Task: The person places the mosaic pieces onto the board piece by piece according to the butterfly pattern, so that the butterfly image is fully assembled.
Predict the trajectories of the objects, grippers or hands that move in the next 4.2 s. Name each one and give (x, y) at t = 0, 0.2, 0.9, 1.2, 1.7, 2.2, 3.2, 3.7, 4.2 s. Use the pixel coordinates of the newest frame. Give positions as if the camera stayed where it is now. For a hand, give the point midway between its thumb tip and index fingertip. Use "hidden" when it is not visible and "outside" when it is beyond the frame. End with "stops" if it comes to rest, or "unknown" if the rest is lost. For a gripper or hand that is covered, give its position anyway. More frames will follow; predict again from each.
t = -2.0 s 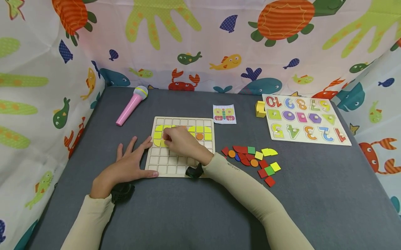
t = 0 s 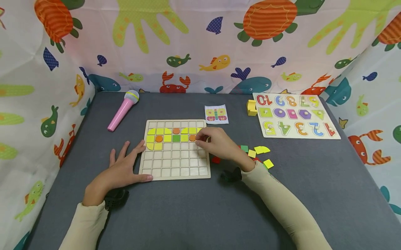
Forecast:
yellow square tile: (259, 150) (259, 150) (259, 150) (259, 150) (259, 149) (259, 148) (235, 141) (213, 141) (191, 143)
right hand: (197, 142) (208, 141) (245, 143) (255, 145) (257, 150) (257, 149) (238, 141) (216, 140) (194, 142)

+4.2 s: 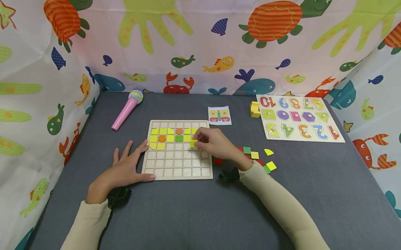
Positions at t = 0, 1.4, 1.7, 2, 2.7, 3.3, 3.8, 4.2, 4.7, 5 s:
yellow square tile: (194, 144) (170, 146) stops
right hand: (197, 142) (172, 144) (174, 144) (173, 146) (194, 148) (235, 143) (246, 148) stops

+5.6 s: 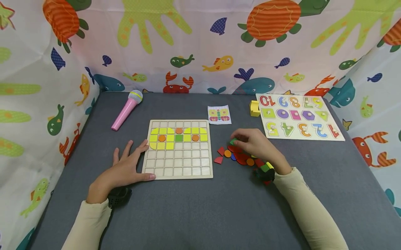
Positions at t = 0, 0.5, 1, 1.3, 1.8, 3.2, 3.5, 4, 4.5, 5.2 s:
green square tile: (233, 142) (217, 143) (200, 144) (189, 143) (179, 145) stops
right hand: (233, 141) (218, 141) (202, 143) (192, 142) (182, 142) (181, 144) (187, 144) (208, 144) (232, 143) (255, 148)

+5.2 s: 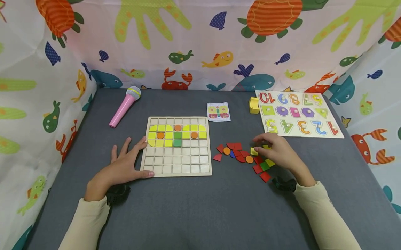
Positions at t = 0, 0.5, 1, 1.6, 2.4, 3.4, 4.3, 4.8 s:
yellow square tile: (254, 151) (254, 151) (254, 150) (249, 148) (198, 142) (185, 143) stops
right hand: (254, 145) (252, 149) (252, 151) (247, 148) (202, 140) (189, 142) (226, 146) (254, 152)

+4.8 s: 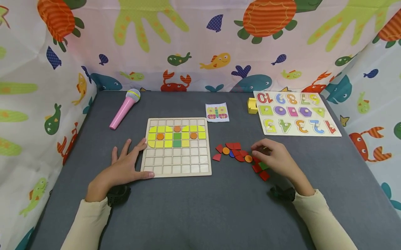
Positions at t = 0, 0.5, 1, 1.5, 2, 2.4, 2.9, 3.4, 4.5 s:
yellow square tile: (268, 161) (268, 161) (269, 160) (271, 160) (257, 154) (232, 150) (211, 145) (197, 142) (194, 144)
right hand: (253, 151) (267, 158) (267, 160) (269, 160) (256, 153) (234, 149) (214, 144) (201, 140) (195, 141)

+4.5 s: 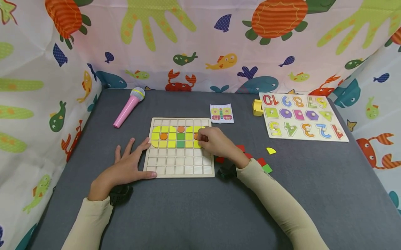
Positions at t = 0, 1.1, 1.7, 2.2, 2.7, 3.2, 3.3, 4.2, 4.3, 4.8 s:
yellow quarter-circle tile: (271, 151) (271, 151) (270, 151) (268, 149) (264, 148) (244, 142) (241, 142) (208, 143) (207, 143) (205, 144)
right hand: (199, 142) (225, 141) (264, 145) (268, 151) (264, 149) (245, 143) (242, 142) (211, 141) (210, 141) (207, 142)

